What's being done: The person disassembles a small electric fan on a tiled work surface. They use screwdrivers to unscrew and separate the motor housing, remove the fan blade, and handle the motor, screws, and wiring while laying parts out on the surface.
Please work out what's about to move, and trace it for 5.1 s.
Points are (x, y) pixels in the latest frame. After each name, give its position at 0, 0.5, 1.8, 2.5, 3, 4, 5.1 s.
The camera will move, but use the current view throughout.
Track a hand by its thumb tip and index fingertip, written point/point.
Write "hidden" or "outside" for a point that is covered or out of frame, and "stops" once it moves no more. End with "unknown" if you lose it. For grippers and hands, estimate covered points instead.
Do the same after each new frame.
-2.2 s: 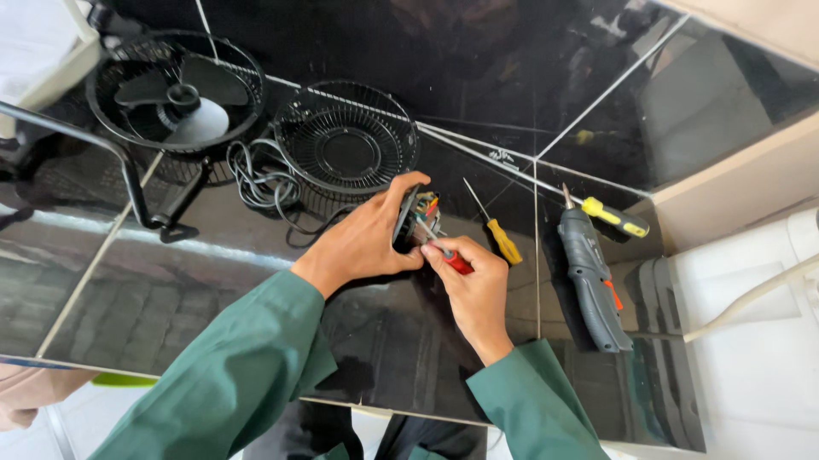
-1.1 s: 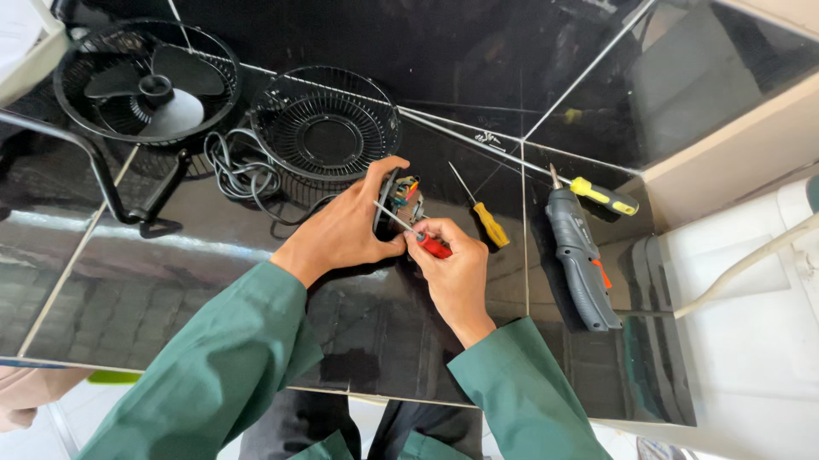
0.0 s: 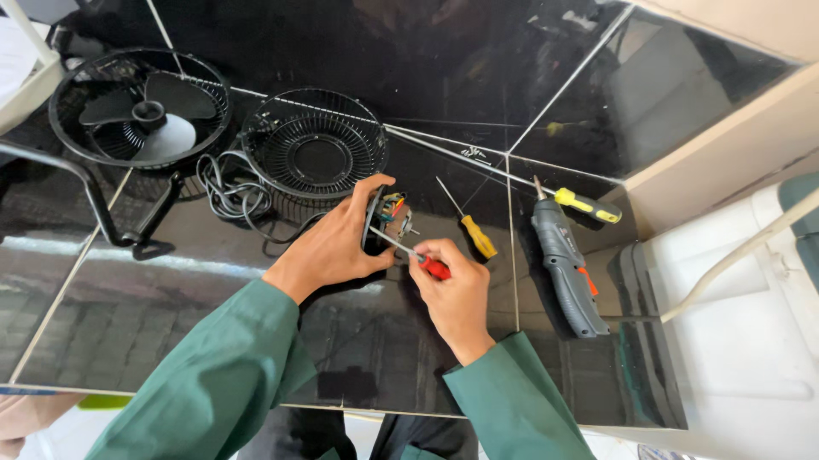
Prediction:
red-handled screwdriver: (420, 258) (509, 160) (513, 144) (430, 240) (403, 207) stops
small metal fan motor: (397, 220) (398, 230) (399, 234) (395, 225) (398, 226) (420, 226) (390, 249)
round black motor housing: (375, 221) (376, 224) (378, 224) (373, 223) (376, 225) (350, 212) (278, 261)
left hand: (391, 254)/(388, 177) (389, 258)/(388, 185) (390, 259)/(388, 186) (389, 255)/(382, 178) (392, 262)/(383, 184) (359, 212)/(357, 168) (284, 224)/(281, 216)
right hand: (411, 256)/(422, 249) (510, 166)/(513, 164) (510, 153)/(515, 146) (429, 243)/(441, 215) (390, 257)/(408, 203) (423, 249)/(426, 195) (391, 271)/(400, 239)

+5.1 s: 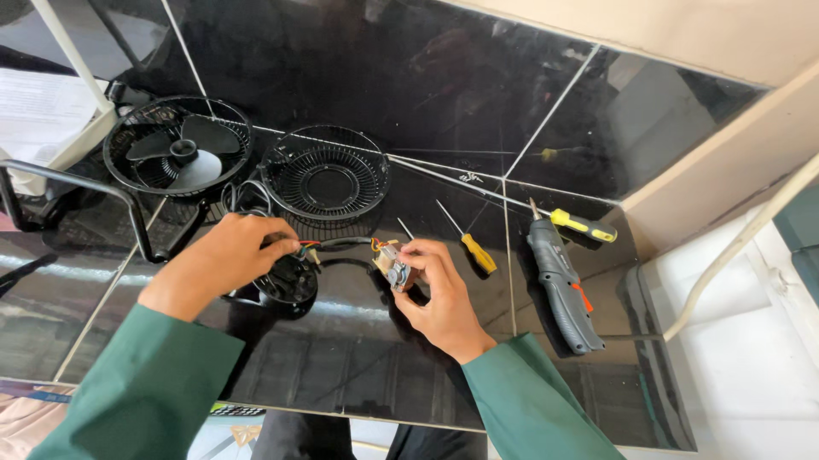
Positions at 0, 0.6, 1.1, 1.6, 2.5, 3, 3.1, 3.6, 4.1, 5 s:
round black motor housing: (289, 277) (290, 260) stops
three-blade fan propeller: (183, 151) (183, 151) (183, 151) (183, 151) (218, 155) (247, 106) (269, 111) (444, 218) (470, 245) (424, 154)
left hand: (297, 245)/(295, 239) (301, 199)/(280, 229) (297, 173)/(294, 181) (238, 218)/(242, 202) (296, 280)/(294, 271) (276, 272)/(278, 261) (265, 267)/(267, 256) (404, 231)/(376, 161) (472, 266)/(467, 227) (431, 180)/(423, 147)
right hand: (395, 289)/(402, 258) (383, 287)/(398, 250) (374, 296)/(388, 254) (412, 215)/(435, 176) (225, 175)/(217, 151) (258, 108)/(248, 91) (286, 109)/(275, 99) (469, 214)/(444, 200) (481, 238)/(469, 232) (497, 188)/(492, 184)

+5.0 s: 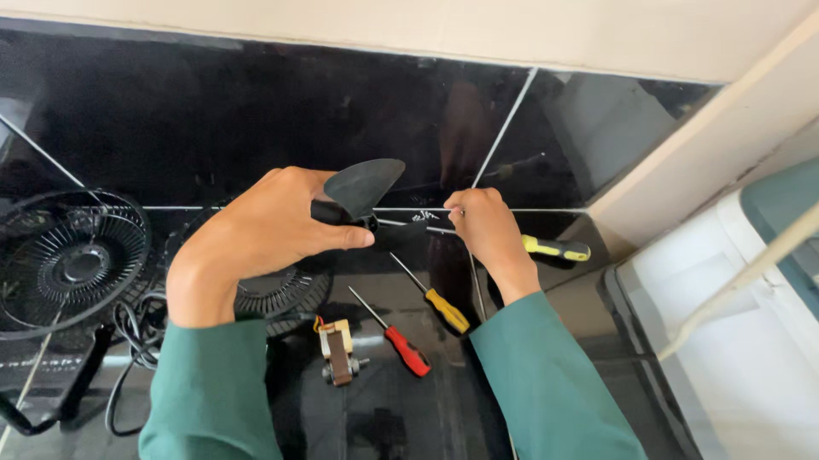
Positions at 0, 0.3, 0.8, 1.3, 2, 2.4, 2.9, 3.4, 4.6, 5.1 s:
three-blade fan propeller: (360, 211) (341, 204) (352, 211) (353, 213) (365, 216) (386, 187) (445, 162) (441, 167) (433, 154) (425, 151)
small silver screw: hidden hidden hidden hidden (445, 212) (453, 197) (473, 160) (466, 166) (458, 157) (452, 152)
left hand: (373, 240)/(360, 197) (364, 239)/(340, 214) (368, 246)/(355, 212) (369, 245)/(357, 203) (374, 249)/(371, 214) (400, 227)/(398, 176) (464, 198)/(438, 172) (465, 190)/(463, 163) (452, 170)/(451, 146) (442, 163)/(434, 159)
right hand: (456, 209)/(449, 205) (438, 220)/(436, 217) (441, 221)/(441, 215) (433, 223)/(436, 220) (432, 211)/(436, 208) (487, 153)/(479, 141) (480, 160)/(482, 148) (468, 166)/(469, 153) (458, 168)/(461, 135) (443, 172)/(455, 133)

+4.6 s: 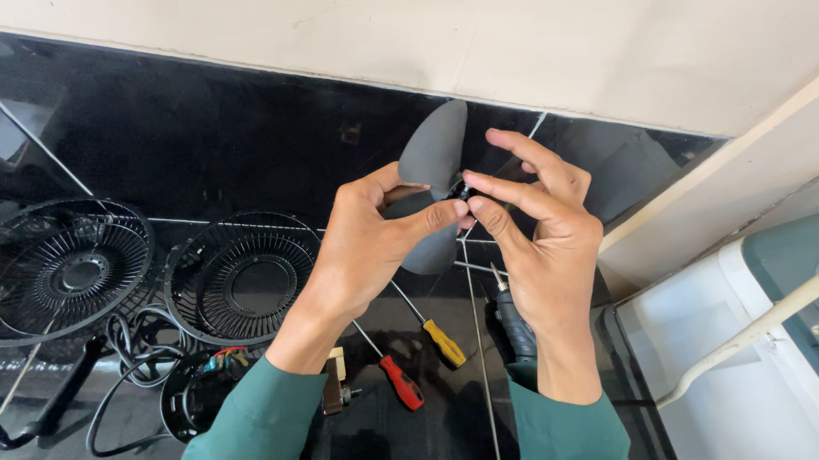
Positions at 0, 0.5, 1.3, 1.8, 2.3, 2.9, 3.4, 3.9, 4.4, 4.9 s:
three-blade fan propeller: (442, 192) (434, 188) (445, 185) (444, 188) (440, 183) (449, 205) (440, 205) (436, 202) (438, 194) (427, 210)
small silver screw: (465, 193) (459, 188) (468, 188) (464, 196) (455, 187) (453, 203) (452, 209) hidden hidden hidden
left hand: (458, 205)/(459, 181) (449, 198)/(441, 192) (460, 197)/(446, 171) (457, 192)/(444, 172) (444, 185)/(436, 189) (430, 180)/(438, 184) (434, 179)/(435, 202) (454, 186)/(446, 201) (442, 178)/(432, 203) (432, 179)/(416, 216)
right hand: (464, 203)/(469, 172) (450, 207)/(464, 170) (457, 212)/(474, 183) (455, 214)/(470, 189) (455, 209)/(470, 177) (510, 188)/(512, 169) (452, 236)/(460, 202) (458, 214)/(466, 194) (446, 207)/(460, 182) (443, 221)/(450, 199)

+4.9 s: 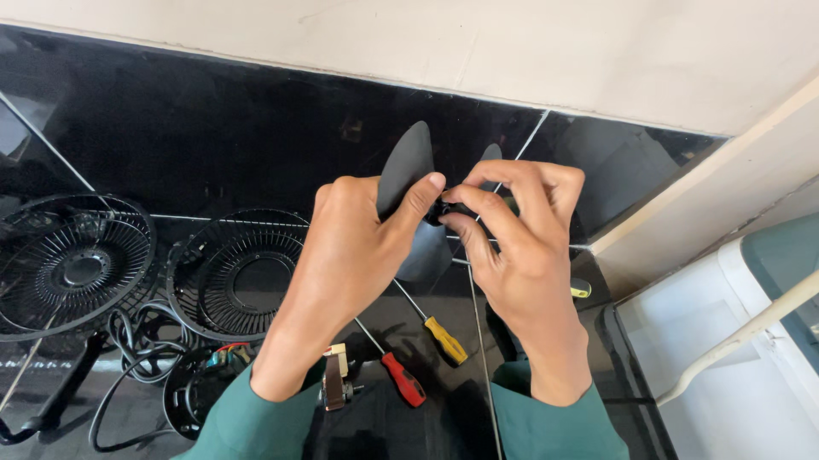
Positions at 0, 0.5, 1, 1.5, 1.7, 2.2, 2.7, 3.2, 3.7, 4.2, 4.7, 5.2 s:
three-blade fan propeller: (430, 207) (436, 195) (417, 245) (250, 305) (175, 311) (134, 301) (68, 227) (57, 230) (78, 240) (76, 250) (55, 265) (55, 265)
left hand: (436, 176)/(419, 213) (430, 180)/(420, 205) (404, 227)/(417, 207) (222, 329)/(255, 334) (190, 364)/(212, 351) (172, 357)/(191, 370) (44, 243)/(37, 263) (9, 251)/(12, 257) (34, 264)/(29, 284) (101, 209)/(61, 201) (233, 244)/(193, 221) (222, 249)/(199, 243)
right hand: (446, 218)/(453, 195) (447, 210)/(473, 176) (508, 211)/(509, 207) (331, 344)/(320, 340) (277, 352)/(259, 349) (239, 350)/(223, 342) (319, 338)/(292, 339) (313, 351)/(285, 347) (302, 363)/(275, 359) (340, 306)/(324, 302) (389, 261)/(383, 246) (382, 264)/(375, 250)

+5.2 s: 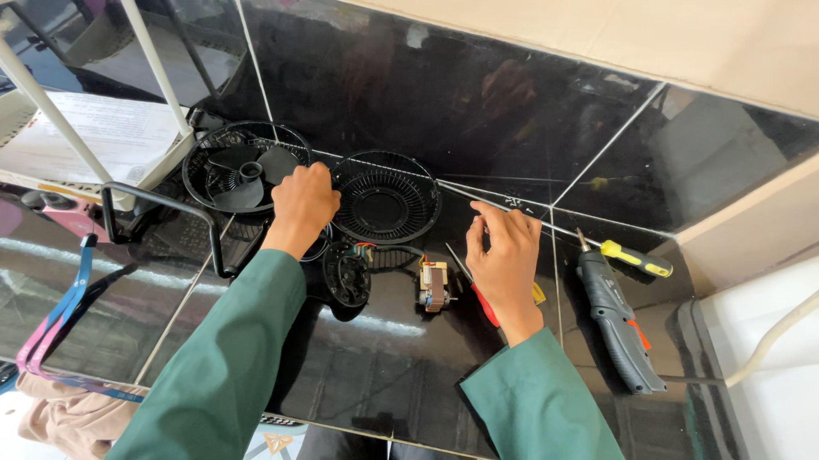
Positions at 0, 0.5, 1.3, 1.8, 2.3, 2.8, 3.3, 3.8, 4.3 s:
small metal fan motor: (434, 285) (434, 285) (433, 284) (450, 270) (449, 267) (463, 238) (497, 235) (493, 234) (489, 245)
round black motor housing: (348, 273) (348, 273) (327, 275) (351, 302) (369, 315) (386, 274) (399, 262) (401, 280) (391, 283)
left hand: (338, 193)/(321, 186) (362, 223)/(351, 203) (332, 266)/(307, 239) (364, 280)/(354, 278) (388, 281)/(398, 277) (377, 233)/(395, 233) (393, 214)/(423, 211) (404, 239)/(423, 238) (395, 248)/(399, 229)
right hand: (477, 218)/(473, 204) (441, 241)/(442, 227) (433, 313)/(411, 267) (446, 299)/(430, 252) (452, 295)/(442, 245) (495, 223)/(452, 217) (493, 265)/(474, 203) (499, 239)/(480, 223) (508, 236)/(483, 239)

